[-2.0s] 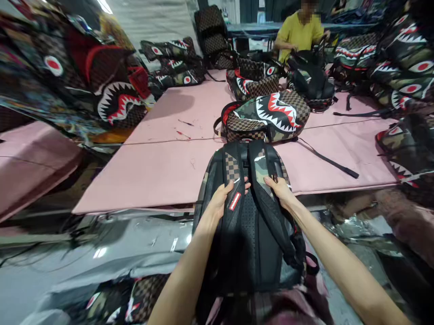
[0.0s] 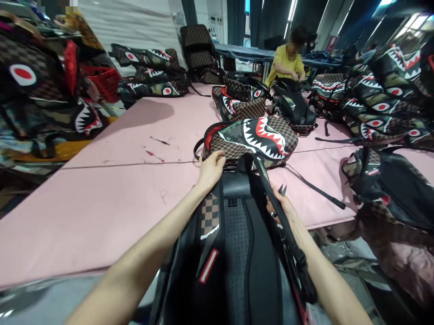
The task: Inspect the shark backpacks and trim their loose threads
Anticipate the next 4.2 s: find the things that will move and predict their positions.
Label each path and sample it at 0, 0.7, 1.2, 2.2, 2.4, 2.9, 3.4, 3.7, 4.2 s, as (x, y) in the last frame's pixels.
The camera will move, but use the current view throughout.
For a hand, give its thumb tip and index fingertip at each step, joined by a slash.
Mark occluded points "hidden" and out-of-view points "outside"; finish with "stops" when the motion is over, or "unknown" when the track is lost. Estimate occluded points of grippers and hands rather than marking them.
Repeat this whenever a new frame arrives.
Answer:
checkered camo shark backpack with black padded back: (231, 248) (241, 232) (241, 242) (233, 258) (231, 249) (231, 241) (229, 255) (231, 258) (230, 273)
left hand: (226, 158)/(228, 151) (272, 162)/(260, 168) (270, 164)/(261, 168) (163, 187)/(165, 181) (173, 182)/(176, 187) (165, 183)/(171, 185) (162, 184)/(170, 185) (160, 186)/(167, 187) (162, 190)/(167, 191)

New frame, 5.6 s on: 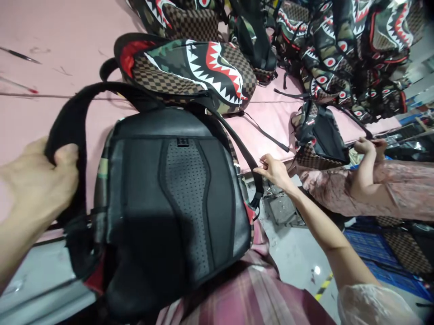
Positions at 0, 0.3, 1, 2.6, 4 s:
checkered camo shark backpack with black padded back: (178, 199) (178, 196) (185, 199) (188, 193) (191, 200)
small black thread snips: (262, 164) (263, 161) (196, 136) (208, 141) (202, 148)
right hand: (255, 167)/(261, 161) (255, 163)/(256, 166) (192, 140)/(200, 144) (214, 143)/(204, 137) (200, 152)/(197, 150)

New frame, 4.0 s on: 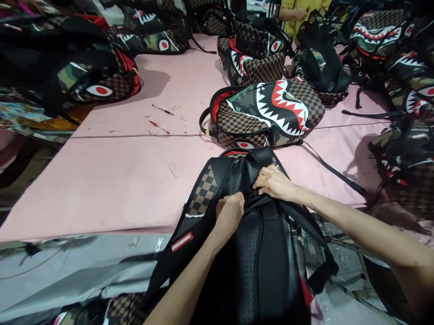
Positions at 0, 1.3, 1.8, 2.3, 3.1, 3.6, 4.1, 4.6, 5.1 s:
checkered camo shark backpack with black padded back: (243, 244) (264, 319) outside (250, 323) (247, 253) (245, 244) (245, 245) (246, 245) (245, 250)
small black thread snips: (259, 188) (299, 268) (317, 289) hidden hidden hidden hidden hidden (245, 197)
left hand: (240, 201)/(242, 206) outside outside (259, 305)/(258, 302) (250, 217)/(252, 219) (242, 208)/(243, 212) (237, 209)/(238, 210) (235, 205)/(240, 209) (252, 239)/(241, 246)
right hand: (257, 192)/(254, 188) (312, 277)/(302, 261) (312, 316)/(299, 290) (281, 257)/(279, 244) (261, 200)/(262, 200) (262, 204)/(262, 202) (255, 209)/(256, 209) (255, 203)/(256, 204) (245, 206)/(255, 207)

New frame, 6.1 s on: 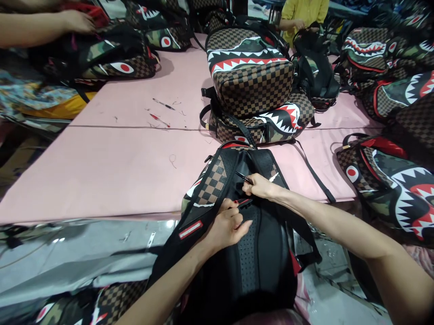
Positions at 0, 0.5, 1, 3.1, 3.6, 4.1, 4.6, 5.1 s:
checkered camo shark backpack with black padded back: (241, 230) (242, 229) (243, 226) (236, 237) stops
small black thread snips: (245, 179) (279, 184) (257, 189) (223, 214) (207, 222) (202, 221) (202, 223) (257, 241)
left hand: (249, 220)/(236, 232) (243, 196)/(244, 194) (242, 192)/(243, 198) unknown
right hand: (245, 190)/(247, 192) (275, 189)/(275, 184) (257, 192)/(263, 193) (222, 222)/(225, 206) (208, 226)/(213, 223) (206, 225)/(210, 222) (206, 223)/(210, 224) (272, 241)/(268, 230)

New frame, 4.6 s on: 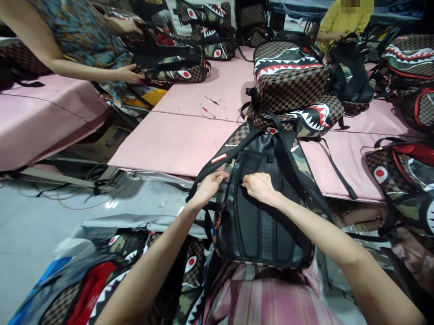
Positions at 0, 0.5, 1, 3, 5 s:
checkered camo shark backpack with black padded back: (264, 199) (268, 197) (269, 199) (284, 201) (280, 191)
small black thread snips: (242, 183) (285, 198) (318, 282) (276, 281) (347, 209)
left hand: (224, 175)/(229, 176) (237, 203)/(236, 205) (226, 225)/(225, 222) (260, 233)/(255, 241) (231, 202)/(231, 206)
right hand: (246, 183)/(246, 185) (298, 196)/(294, 193) (314, 282)/(304, 288) (275, 273)/(273, 274) (339, 205)/(336, 209)

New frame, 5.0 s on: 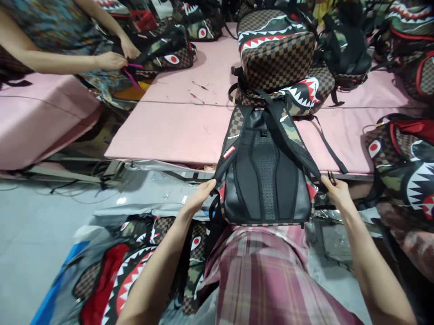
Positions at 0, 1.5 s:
small black thread snips: (332, 179) (289, 179)
left hand: (218, 179)/(220, 184) (260, 204)/(256, 206)
right hand: (323, 176)/(322, 180) (281, 184)/(287, 174)

